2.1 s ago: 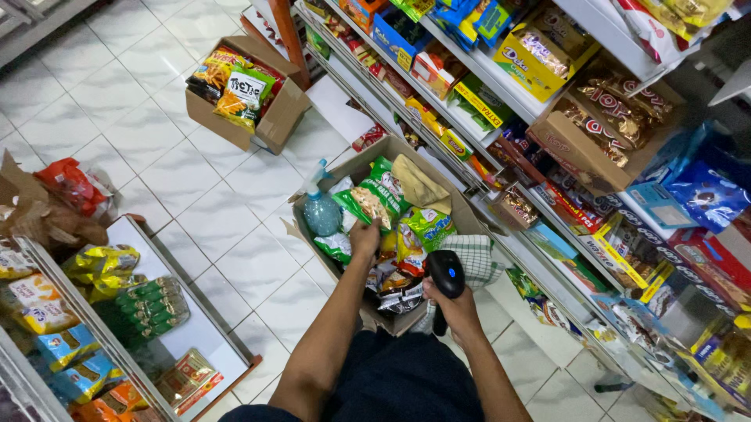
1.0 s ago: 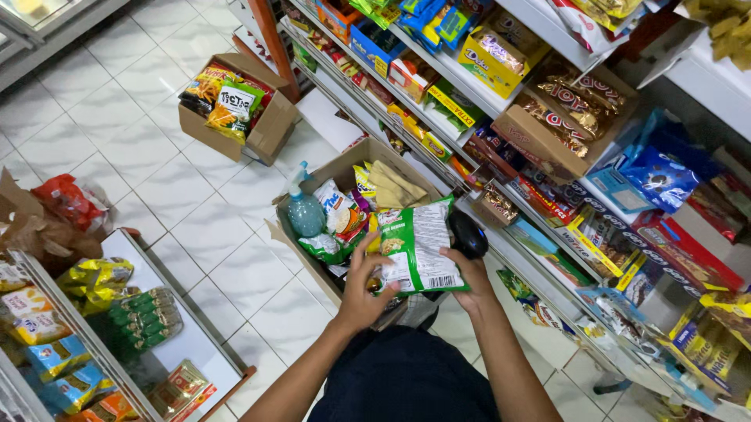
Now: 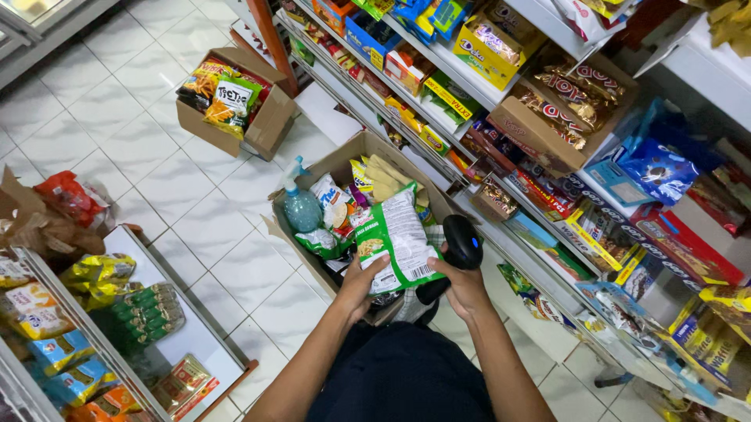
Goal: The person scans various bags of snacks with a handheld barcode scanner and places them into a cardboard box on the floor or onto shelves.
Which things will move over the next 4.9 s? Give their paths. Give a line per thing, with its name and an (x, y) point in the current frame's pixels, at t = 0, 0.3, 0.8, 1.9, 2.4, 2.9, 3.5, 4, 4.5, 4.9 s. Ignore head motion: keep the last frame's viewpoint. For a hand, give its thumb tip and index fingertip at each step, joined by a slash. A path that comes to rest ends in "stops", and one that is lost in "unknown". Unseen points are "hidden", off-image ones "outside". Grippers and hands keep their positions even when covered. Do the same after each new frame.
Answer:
black handheld barcode scanner: (461, 243) (450, 240) (457, 236) (430, 241) (408, 275) (413, 280) (450, 259) (445, 237) (427, 259) (456, 246)
green Dua Kelinci peanut bag: (395, 243) (414, 268) (416, 295) (404, 275) (395, 235) (389, 238) (375, 239) (390, 245) (390, 227) (392, 229)
white and green checked cloth: (415, 300) (415, 300) (415, 300) (415, 300) (415, 300) (415, 300) (424, 268) (416, 253) (414, 239) (421, 235)
left hand: (388, 258)/(384, 246) (396, 258)/(387, 228) (415, 269)/(404, 263) (403, 252)/(401, 259) (360, 225)/(380, 229) (352, 226)/(374, 232) (337, 235)/(361, 228) (372, 241)/(397, 233) (355, 227)/(387, 216) (353, 223)/(385, 212)
right hand: (431, 263)/(442, 249) (429, 271)/(437, 245) (436, 263)/(439, 248) (416, 265)/(426, 245) (390, 297)/(398, 298) (394, 299)/(398, 298) (431, 266)/(446, 257) (424, 239)/(445, 226) (408, 264)/(423, 252) (424, 251)/(433, 249)

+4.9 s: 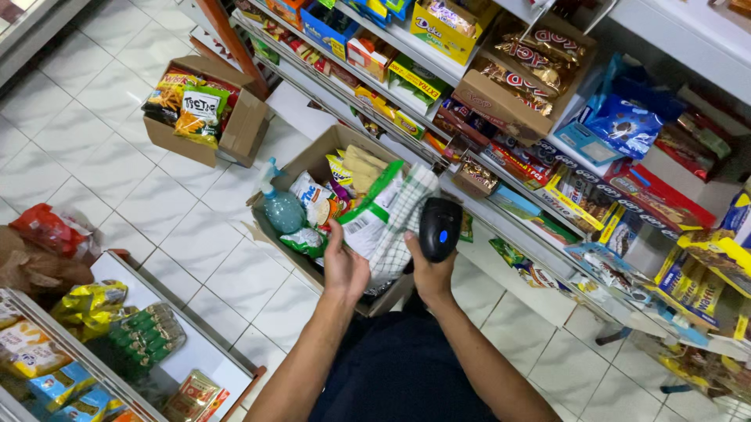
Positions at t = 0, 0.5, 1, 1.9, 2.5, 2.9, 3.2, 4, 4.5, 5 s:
black handheld barcode scanner: (439, 230) (487, 214) (416, 254) (457, 231) (523, 212) (625, 227) outside hidden hidden hidden
green Dua Kelinci peanut bag: (371, 220) (395, 253) (383, 279) (387, 231) (452, 231) (525, 216) (625, 206) hidden hidden hidden
white and green checked cloth: (402, 223) (445, 220) (399, 319) (423, 240) stops
left hand: (330, 219)/(362, 204) (351, 228)/(361, 242) (323, 217)/(351, 238) (318, 204)/(345, 212) (449, 317)/(456, 280) (518, 230)/(515, 189) (609, 208)/(612, 182) unknown
right hand: (408, 238)/(417, 235) (457, 235)/(465, 209) (406, 277)/(406, 250) (433, 243)/(435, 236) (484, 240)/(491, 209) (557, 244)/(597, 209) (669, 236)/(731, 208) unknown

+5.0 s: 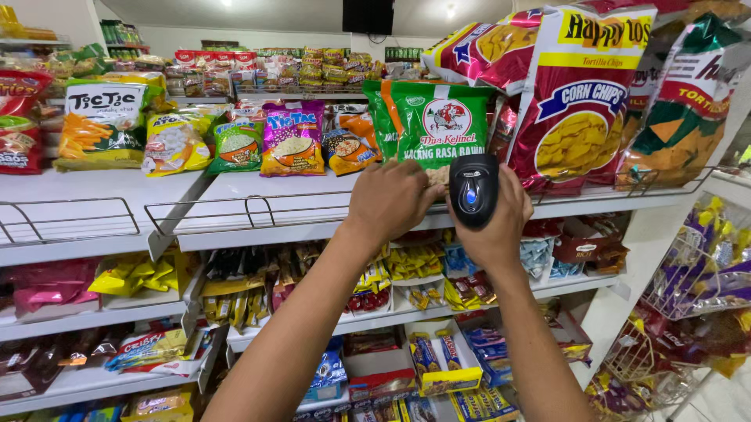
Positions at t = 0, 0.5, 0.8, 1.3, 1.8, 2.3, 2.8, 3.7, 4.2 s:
black handheld barcode scanner: (473, 190) (451, 302) outside outside outside outside outside outside outside
green Dua Kelinci peanut bag: (437, 131) (455, 187) hidden hidden hidden hidden hidden hidden hidden
left hand: (439, 191)/(418, 189) (367, 334)/(368, 318) outside outside outside outside outside outside outside
right hand: (447, 202)/(485, 167) (407, 305)/(419, 281) outside outside outside outside outside outside outside

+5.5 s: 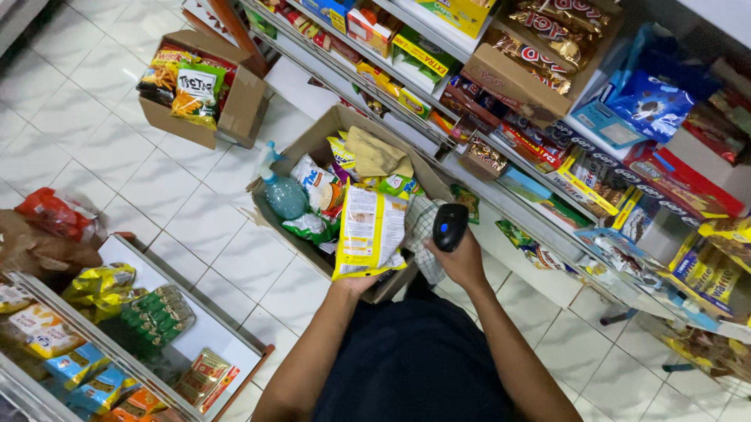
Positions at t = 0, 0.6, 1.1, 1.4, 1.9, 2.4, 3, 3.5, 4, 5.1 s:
black handheld barcode scanner: (449, 227) (460, 222) (457, 220) (400, 259) (372, 262) (427, 232) (623, 245) outside outside hidden
yellow Kacang Atom peanut bag: (370, 232) (397, 230) (378, 205) (348, 195) (324, 190) (391, 197) (544, 217) outside hidden hidden
white and green checked cloth: (424, 234) (432, 230) (402, 233) stops
left hand: (352, 227)/(379, 216) (381, 222)/(394, 222) (387, 240)/(377, 203) (368, 244)/(347, 195) (347, 244)/(331, 195) (384, 266)/(382, 201) (503, 230)/(510, 199) (702, 162)/(702, 141) outside unknown
right hand: (425, 244)/(440, 233) (429, 243)/(434, 225) (427, 234)/(436, 233) (387, 289)/(394, 282) (359, 296)/(368, 286) (387, 242)/(406, 228) (557, 251)/(596, 227) (747, 214)/outside outside unknown

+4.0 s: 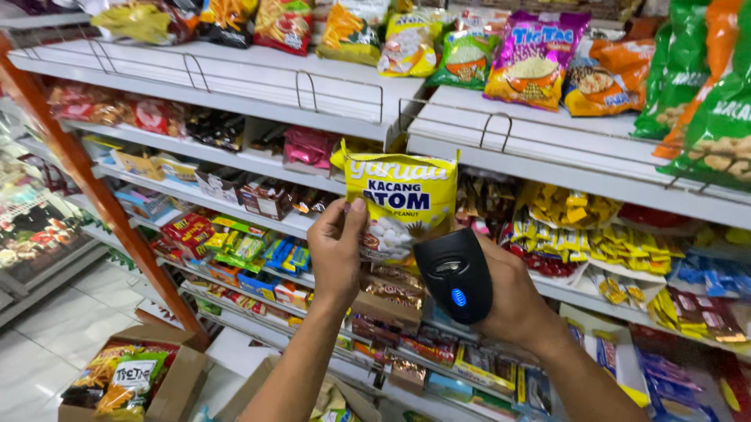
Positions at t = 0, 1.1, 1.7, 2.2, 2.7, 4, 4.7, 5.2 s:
black handheld barcode scanner: (455, 275) outside (414, 77) (426, 88) (385, 68) outside outside outside
yellow Kacang Atom peanut bag: (399, 205) (381, 12) (399, 13) (414, 27) (400, 14) hidden hidden hidden
light green Tic Tac snack bag: (312, 407) (312, 407) (312, 407) (312, 407) (312, 407) (312, 407) (335, 417) outside
left hand: (359, 203)/(371, 214) (359, 49)/(361, 45) (372, 53)/(373, 47) (380, 61)/(381, 59) (336, 112)/(339, 88) outside outside outside
right hand: (433, 294)/(437, 257) (425, 45)/(417, 44) (425, 103)/(425, 100) (430, 111)/(428, 101) (417, 92)/(409, 69) outside outside outside

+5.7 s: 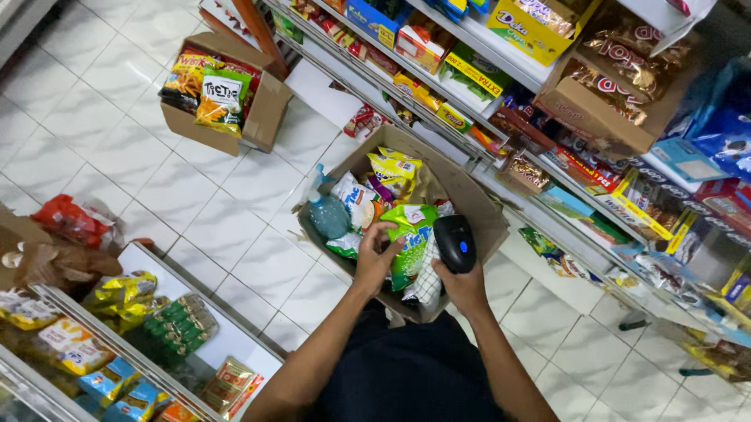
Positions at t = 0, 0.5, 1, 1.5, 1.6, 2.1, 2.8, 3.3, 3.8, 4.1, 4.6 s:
black handheld barcode scanner: (454, 244) (413, 251) (415, 229) (409, 212) (388, 229) (463, 233) (439, 269) (525, 211) (485, 220) (511, 217) (483, 220)
light green Tic Tac snack bag: (408, 240) (375, 245) (359, 224) (364, 227) (361, 216) (399, 241) (414, 262) (399, 270) (412, 263) (402, 259) (410, 249)
white and green checked cloth: (427, 278) (397, 290) (382, 260) (390, 243) (392, 244) (430, 269) (449, 240) (478, 233) (460, 237) (463, 230) (451, 237)
left hand: (403, 241)/(396, 229) (384, 260)/(373, 230) (365, 232)/(352, 202) (373, 251)/(373, 204) (374, 248)/(371, 196) (378, 230)/(380, 204) (413, 245)/(414, 226) (381, 260)/(396, 248) (395, 253)/(411, 244) (382, 249)/(397, 236) (386, 243)/(400, 231)
right hand: (433, 263)/(441, 250) (399, 270)/(408, 256) (388, 245)/(397, 232) (386, 226)/(398, 214) (377, 245)/(390, 226) (433, 258)/(439, 233) (433, 290)/(441, 258) (492, 228)/(504, 213) (462, 233)/(470, 229) (483, 227)/(495, 210) (462, 232)/(465, 230)

